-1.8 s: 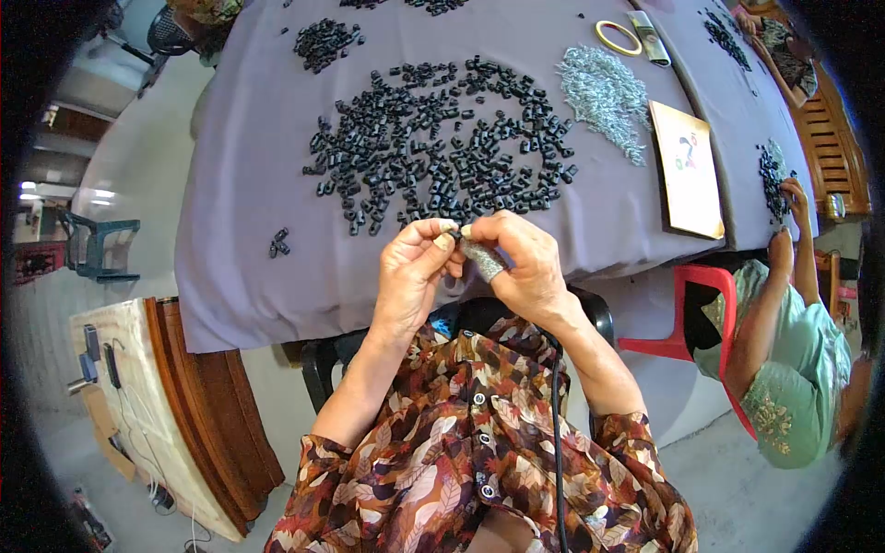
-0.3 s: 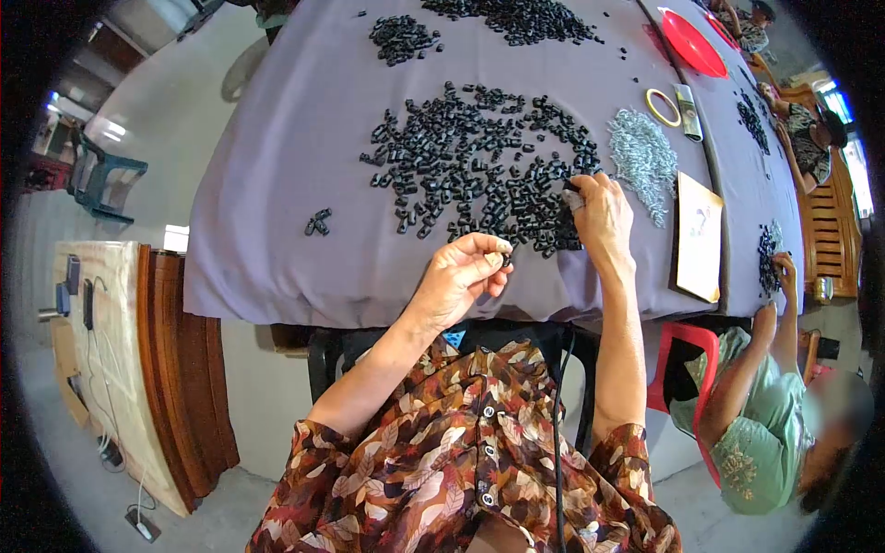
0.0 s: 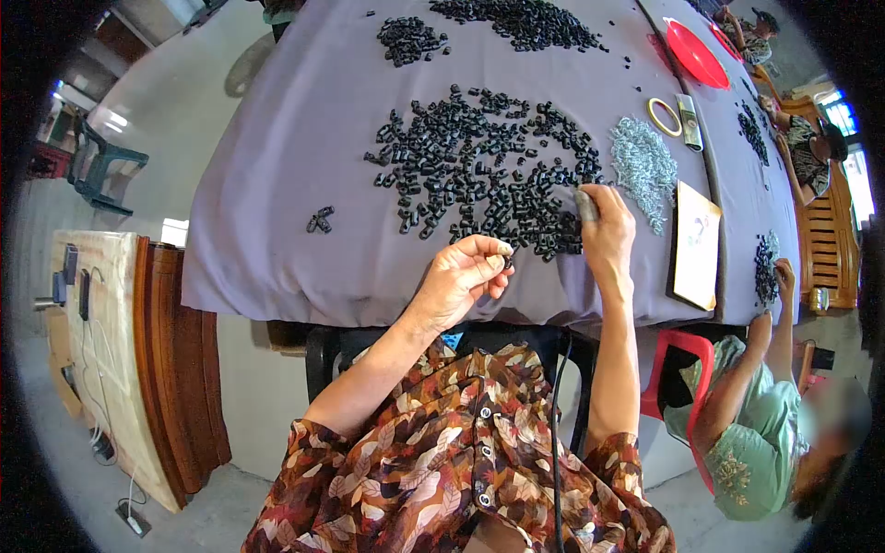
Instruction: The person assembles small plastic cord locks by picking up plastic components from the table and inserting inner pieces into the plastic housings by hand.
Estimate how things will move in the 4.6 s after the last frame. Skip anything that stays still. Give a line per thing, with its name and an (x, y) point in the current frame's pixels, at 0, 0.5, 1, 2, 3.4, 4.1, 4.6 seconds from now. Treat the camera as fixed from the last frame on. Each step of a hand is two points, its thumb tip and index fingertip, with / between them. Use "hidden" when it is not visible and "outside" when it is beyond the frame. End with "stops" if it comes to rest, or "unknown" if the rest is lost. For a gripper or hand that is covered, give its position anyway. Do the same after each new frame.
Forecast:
black plastic inner plunger: hidden (602, 238) (567, 246) hidden (544, 245) (519, 267) (517, 270)
right hand: (585, 200)/(584, 194) (617, 239)/(612, 238) (563, 255)/(564, 256) (540, 237)/(538, 217) (547, 251)/(553, 243) (513, 274)/(526, 269) (513, 278)/(526, 270)

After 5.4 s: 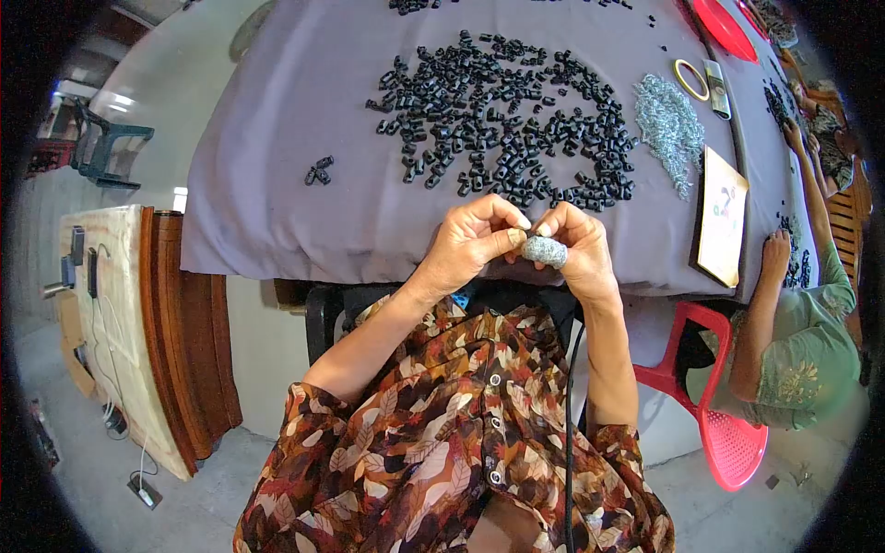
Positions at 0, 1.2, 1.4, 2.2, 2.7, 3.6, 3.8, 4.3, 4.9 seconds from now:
black plastic cord lock housing: (530, 234) (532, 246) (532, 244) (530, 236) (530, 235) hidden hidden hidden (355, 165)
left hand: (522, 235)/(521, 231) (529, 244)/(526, 243) (524, 252)/(524, 251) (525, 233)/(526, 224) (519, 231)/(510, 212) (521, 229)/(524, 214) (460, 194)/(463, 182) (359, 163)/(358, 151) (360, 168)/(358, 156)
right hand: (525, 242)/(542, 238) (527, 254)/(544, 251) (527, 255)/(545, 251) (522, 242)/(542, 241) (515, 248)/(523, 229) (502, 256)/(517, 224) (506, 250)/(516, 222) (574, 219)/(574, 212) (662, 169)/(660, 153)

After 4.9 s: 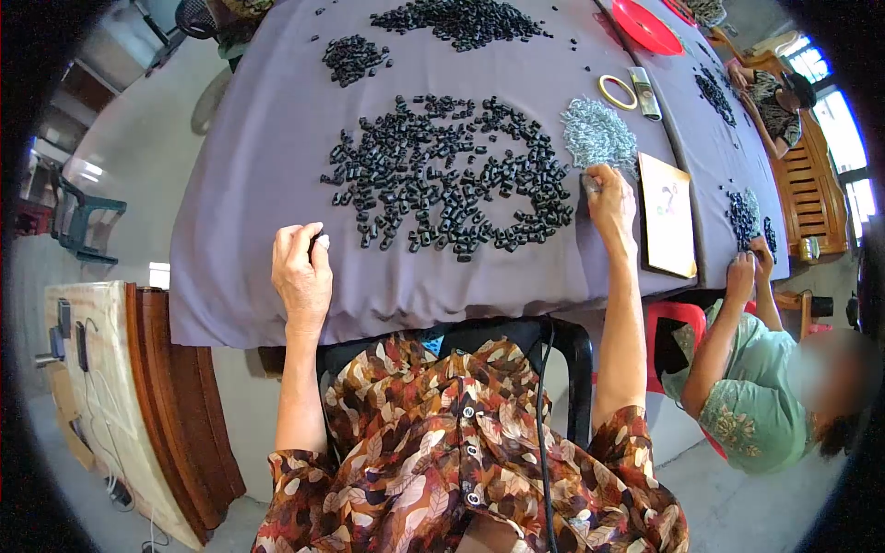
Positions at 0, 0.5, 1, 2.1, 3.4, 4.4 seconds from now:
small metal spring: hidden hidden (586, 197) (466, 254) (456, 256) (458, 261)
left hand: (321, 240)/(318, 229) (316, 242)/(315, 230) (342, 246)/(343, 239) (415, 254)/(417, 244) (443, 266)/(441, 260) (447, 265)/(453, 262)
right hand: (597, 187)/(593, 173) (589, 187)/(589, 180) (589, 208)/(593, 195) (479, 267)/(473, 255) (466, 269)/(467, 254) (457, 272)/(465, 257)

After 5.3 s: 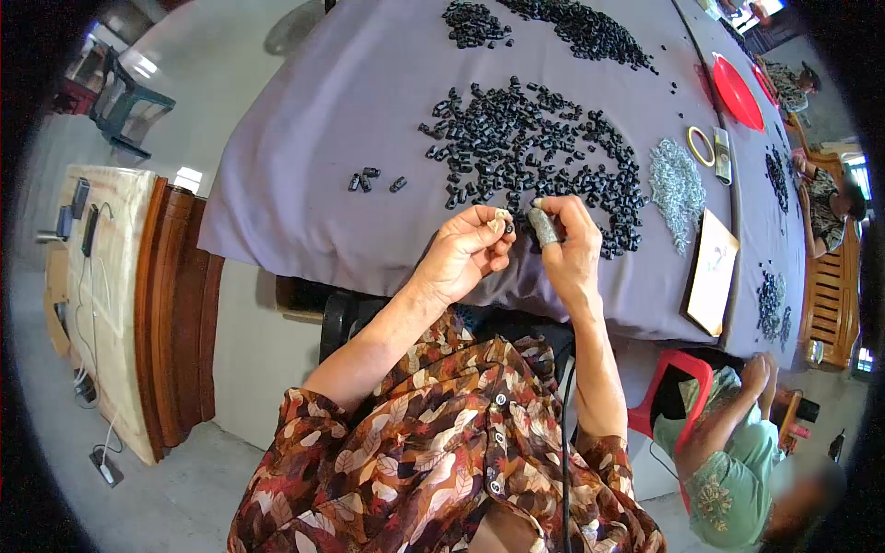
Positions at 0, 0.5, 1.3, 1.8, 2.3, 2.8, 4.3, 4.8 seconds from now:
black plastic cord lock housing: (507, 227) (512, 232) (516, 236) (519, 237) (521, 240) (520, 239) (527, 242) (532, 251)
left hand: (497, 220)/(503, 220) (500, 225)/(506, 225) (504, 228)/(509, 228) (508, 231)/(513, 231) (510, 233)/(516, 232) (511, 234)/(516, 232) (522, 237)/(525, 235) (529, 247)/(529, 247)
right hand: (543, 222)/(543, 207) (541, 208)/(540, 183) (556, 221)/(540, 192) (565, 177)/(550, 155) (553, 179)/(538, 159) (527, 167)/(515, 158) (535, 254)/(540, 246) (539, 255)/(543, 251)

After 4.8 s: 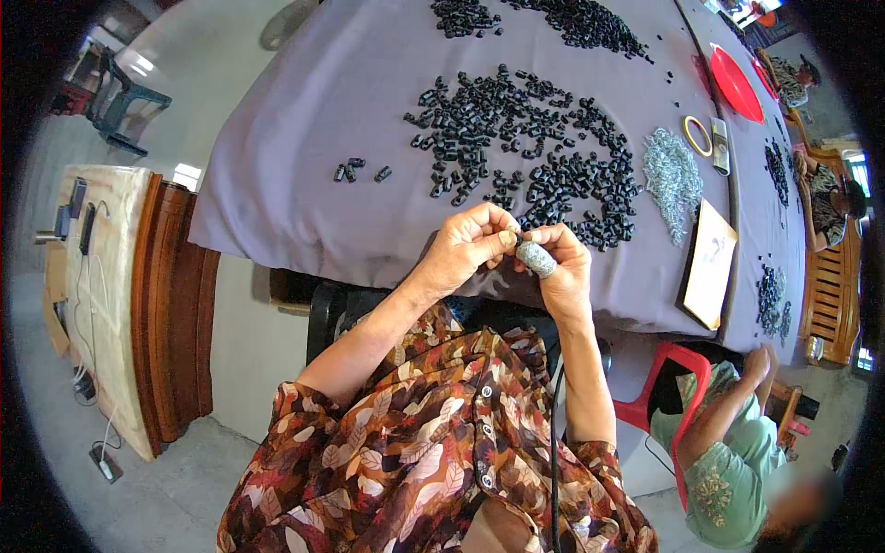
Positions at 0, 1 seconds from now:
right hand: (525, 244)/(529, 240) (518, 254)/(529, 259)

